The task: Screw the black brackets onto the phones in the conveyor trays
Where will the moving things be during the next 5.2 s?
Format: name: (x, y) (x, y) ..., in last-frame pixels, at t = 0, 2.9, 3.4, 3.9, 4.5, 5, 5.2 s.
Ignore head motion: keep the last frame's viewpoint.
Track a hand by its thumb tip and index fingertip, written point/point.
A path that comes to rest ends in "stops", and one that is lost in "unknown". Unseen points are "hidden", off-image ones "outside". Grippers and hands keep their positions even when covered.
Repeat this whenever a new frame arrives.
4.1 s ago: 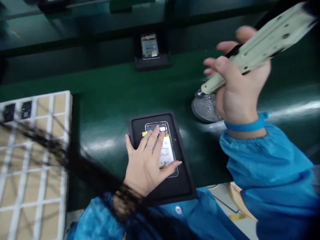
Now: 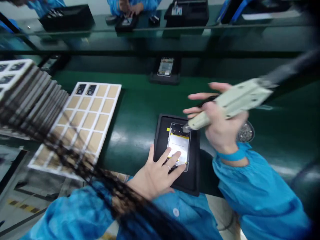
pale green electric screwdriver: (231, 103) hidden hidden (234, 113) stops
black tray with phone: (178, 152) (173, 82) stops
black tray with phone: (166, 69) (166, 69) (166, 69) (166, 69) (172, 135) (180, 161) (181, 162)
black phone bracket: (91, 89) (88, 97) (75, 89) (167, 153) (191, 131) (188, 124) (178, 133)
left hand: (172, 189)/(183, 167) (98, 95)/(92, 91) (95, 86)/(92, 86) (160, 141)/(163, 136) (187, 168)/(183, 158) (195, 205)/(197, 201) (196, 197)/(195, 188)

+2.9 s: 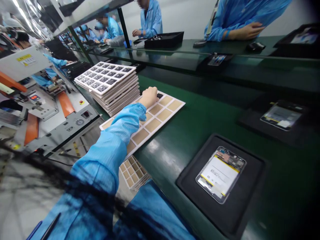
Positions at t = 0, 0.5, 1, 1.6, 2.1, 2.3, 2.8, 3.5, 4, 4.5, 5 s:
black tray with phone: (221, 179) (221, 179) (221, 179) (223, 174) (220, 212) (225, 212) (234, 201) stops
black phone bracket: (159, 96) (160, 88) (242, 183) (272, 187) (269, 176) (244, 176) (235, 179) (238, 181) (239, 182) stops
left hand: (162, 96)/(159, 92) (166, 89)/(163, 88) (217, 168)/(221, 166) (236, 221)/(234, 207) outside outside (229, 215)/(226, 188) (234, 229)/(225, 189) (232, 221)/(228, 188) (239, 230)/(228, 188) (239, 226)/(228, 188)

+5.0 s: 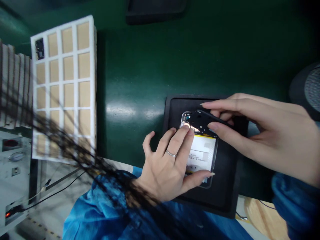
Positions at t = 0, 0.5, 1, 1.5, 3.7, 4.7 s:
black phone bracket: (202, 123) (203, 122) (200, 123) (203, 124) (194, 119) (194, 119)
left hand: (212, 170)/(192, 133) (218, 176)/(199, 133) (196, 154)/(193, 127) (190, 130)/(197, 118) (211, 162)/(213, 130) (195, 153)/(210, 126)
right hand: (216, 127)/(205, 107) (215, 128)/(207, 106) (214, 126)/(207, 103) (219, 127)/(214, 101) unknown

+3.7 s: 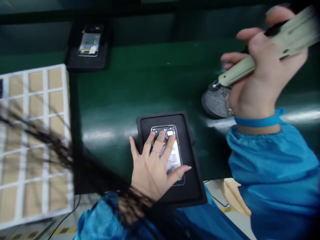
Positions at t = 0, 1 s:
pale green electric screwdriver: (270, 52) outside
left hand: (182, 163)/(175, 138) (171, 160)/(173, 136)
right hand: (271, 40)/(277, 15) (265, 53)/(280, 39)

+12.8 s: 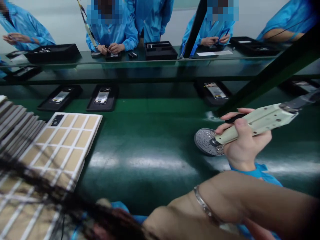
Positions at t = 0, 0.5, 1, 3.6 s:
right hand: (239, 119)/(236, 112) (241, 118)/(239, 111) (232, 118)/(235, 108) unknown

